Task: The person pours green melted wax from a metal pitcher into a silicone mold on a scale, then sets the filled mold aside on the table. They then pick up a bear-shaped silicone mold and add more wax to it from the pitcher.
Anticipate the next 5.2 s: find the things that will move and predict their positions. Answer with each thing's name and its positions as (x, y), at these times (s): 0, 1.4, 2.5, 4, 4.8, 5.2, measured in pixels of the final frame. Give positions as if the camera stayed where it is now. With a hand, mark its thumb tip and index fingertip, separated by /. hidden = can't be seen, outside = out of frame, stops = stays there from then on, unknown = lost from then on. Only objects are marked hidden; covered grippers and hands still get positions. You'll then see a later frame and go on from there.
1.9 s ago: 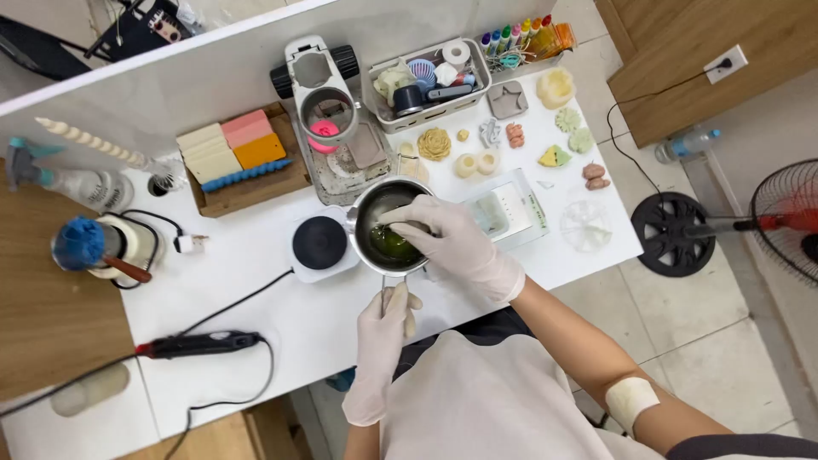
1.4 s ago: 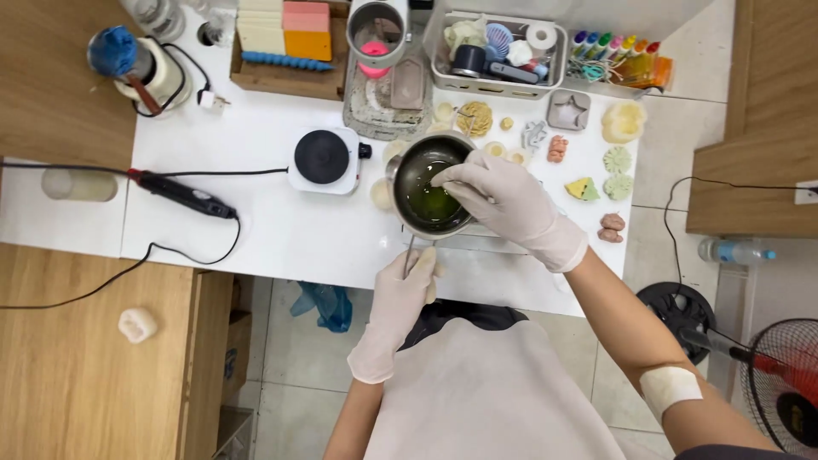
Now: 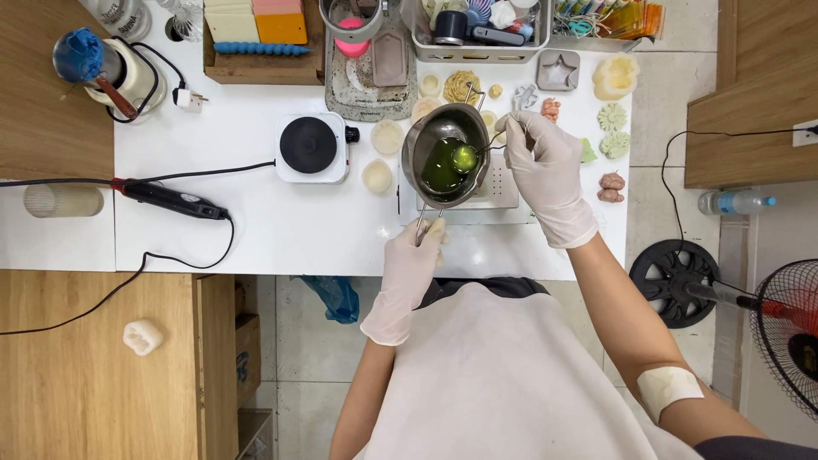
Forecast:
stainless steel wax pitcher: (446, 156) (410, 150) (421, 153) (424, 152) (418, 154) (419, 158)
small metal spoon: (470, 156) (492, 166) (465, 153) (482, 167) stops
left hand: (443, 224)/(444, 243) (414, 219)/(419, 237) (421, 221)/(422, 238) (424, 223)/(425, 234) (417, 222)/(418, 238) (418, 224)/(420, 240)
right hand: (509, 124)/(503, 127) (523, 162)/(520, 156) (522, 137)/(512, 132) (528, 146)/(522, 144) (508, 197)/(503, 189) (526, 171)/(520, 162)

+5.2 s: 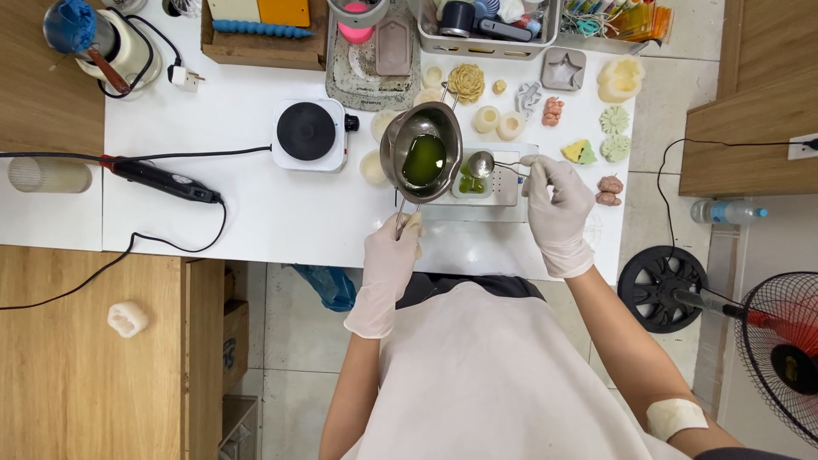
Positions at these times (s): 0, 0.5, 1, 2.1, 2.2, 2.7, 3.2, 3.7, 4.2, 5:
stainless steel wax pitcher: (422, 152) (437, 156) (441, 159) (422, 151) (424, 151) (423, 150) (434, 152) (445, 152) (449, 152) (425, 146)
small metal spoon: (488, 164) (457, 147) (454, 163) (484, 177) (484, 177) (490, 168) (478, 150) (457, 157) (469, 162) (487, 178)
left hand: (418, 219)/(420, 236) (429, 224)/(430, 241) (432, 227)/(433, 239) (419, 219)/(421, 235) (419, 219)/(421, 235) (421, 218)/(422, 235) (428, 220)/(429, 237) (436, 223)/(436, 237) (437, 220)/(438, 237) (419, 215)/(421, 230)
right hand: (530, 169)/(524, 160) (494, 151)/(488, 138) (488, 142)/(485, 136) (519, 163)/(514, 161) (516, 169)/(512, 164) (511, 207)/(506, 198) (529, 148)/(523, 140) (487, 149)/(483, 142) (508, 139)/(507, 134) (524, 166)/(520, 163)

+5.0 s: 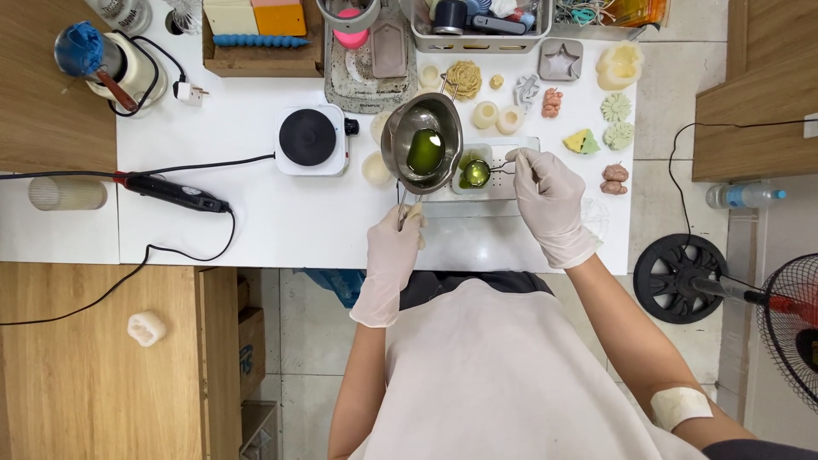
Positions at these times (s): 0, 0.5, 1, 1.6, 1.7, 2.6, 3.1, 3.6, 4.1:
stainless steel wax pitcher: (422, 143) (419, 141) (426, 142) (442, 143) (443, 143) (432, 130) (431, 132) (432, 132) (438, 133)
small metal spoon: (484, 171) (483, 164) (477, 148) (451, 142) (455, 148) (480, 165) (479, 162) (479, 160) (461, 123)
left hand: (419, 212)/(422, 226) (418, 211)/(421, 227) (422, 211)/(425, 228) (436, 214)/(438, 230) (437, 214)/(438, 230) (426, 202)/(429, 214) stops
right hand: (521, 158)/(516, 155) (506, 193)/(500, 187) (528, 135)/(520, 133) (480, 137)/(476, 130) (486, 131)/(481, 125) (523, 144)/(517, 142) (513, 168)/(508, 160) (501, 186)/(498, 181) (498, 128)/(497, 118)

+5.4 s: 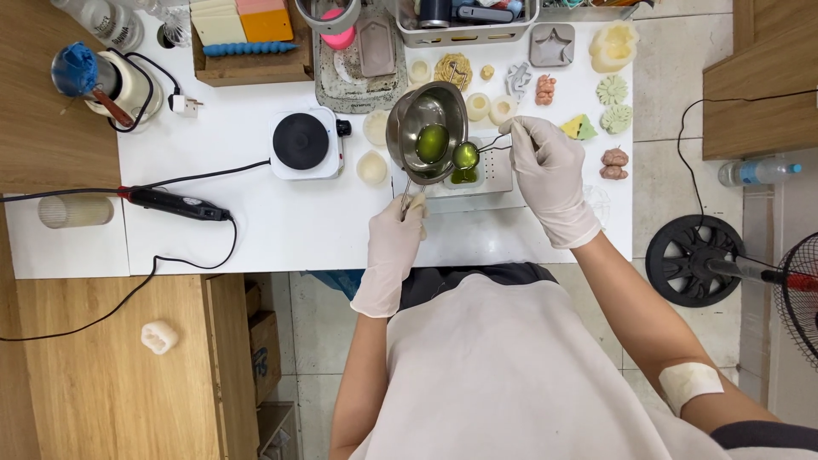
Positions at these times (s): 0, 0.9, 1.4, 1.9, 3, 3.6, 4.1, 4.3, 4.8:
small metal spoon: (474, 153) (473, 160) (462, 135) (449, 132) (476, 155) (476, 155) (473, 150) (454, 131) (449, 143)
right hand: (514, 129)/(507, 126) (495, 195)/(490, 191) (506, 123)/(501, 117) (472, 140)/(466, 131) (520, 130)/(512, 130) (509, 173)/(502, 164) (517, 148)/(508, 145) (499, 126)/(493, 118) (474, 124)/(471, 118)

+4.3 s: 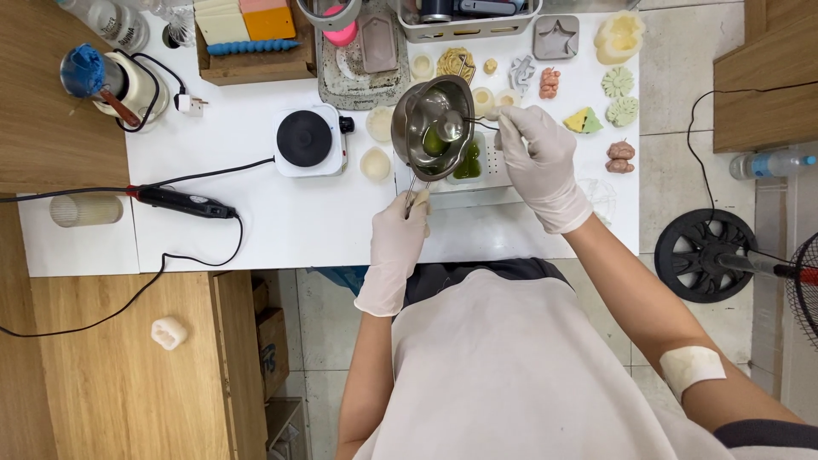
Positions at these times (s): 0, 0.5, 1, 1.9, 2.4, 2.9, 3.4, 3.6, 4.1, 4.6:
stainless steel wax pitcher: (432, 128) (445, 131) (448, 135) (429, 123) (429, 124) (437, 126) (447, 132) (450, 134) (439, 123) (441, 122)
small metal spoon: (458, 125) (453, 138) (459, 141) (480, 149) (479, 154) (456, 119) (455, 133) (454, 148) (482, 148) (480, 152)
left hand: (424, 198)/(426, 213) (436, 200)/(436, 211) (435, 203)/(436, 212) (421, 193)/(422, 205) (421, 191)/(422, 207) (425, 196)/(426, 208) (434, 204)/(428, 203) (436, 205)/(431, 202) (427, 194)/(420, 197) (428, 193)/(420, 194)
right hand: (504, 119)/(497, 111) (479, 117)/(475, 111) (496, 109)/(490, 109) (514, 153)/(510, 146) (500, 186)/(495, 181) (503, 106)/(496, 99) (478, 130)/(475, 122) (489, 116)/(483, 119) (529, 128)/(520, 128) (508, 179)/(504, 169)

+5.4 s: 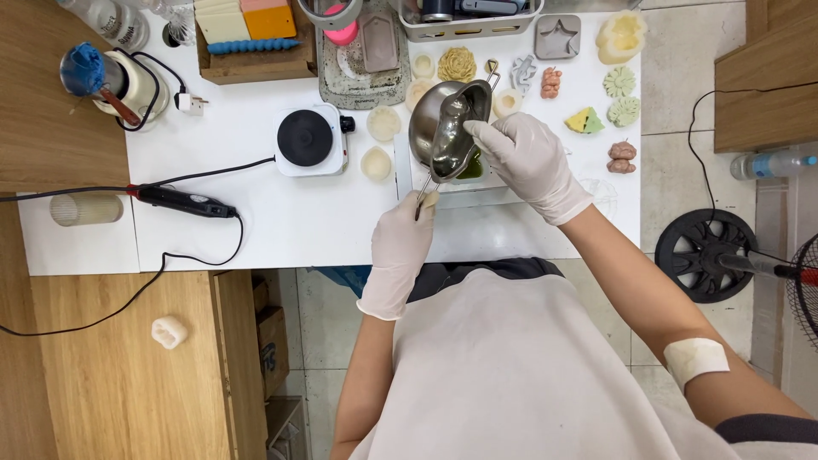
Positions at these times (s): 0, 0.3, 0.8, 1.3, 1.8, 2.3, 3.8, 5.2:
stainless steel wax pitcher: (449, 129) (464, 128) (472, 135) (471, 135) (472, 134) (471, 131) (463, 131) (448, 130)
small metal spoon: (456, 129) (496, 132) (504, 144) (500, 151) (506, 144) (492, 168) (500, 120) (503, 144)
right hand: (482, 137)/(475, 120) (501, 134)/(502, 123) (518, 163)/(512, 151) (517, 180)/(503, 165) (520, 181)/(505, 164) (509, 203)/(491, 189) (526, 151)/(521, 135) (531, 184)/(522, 165)

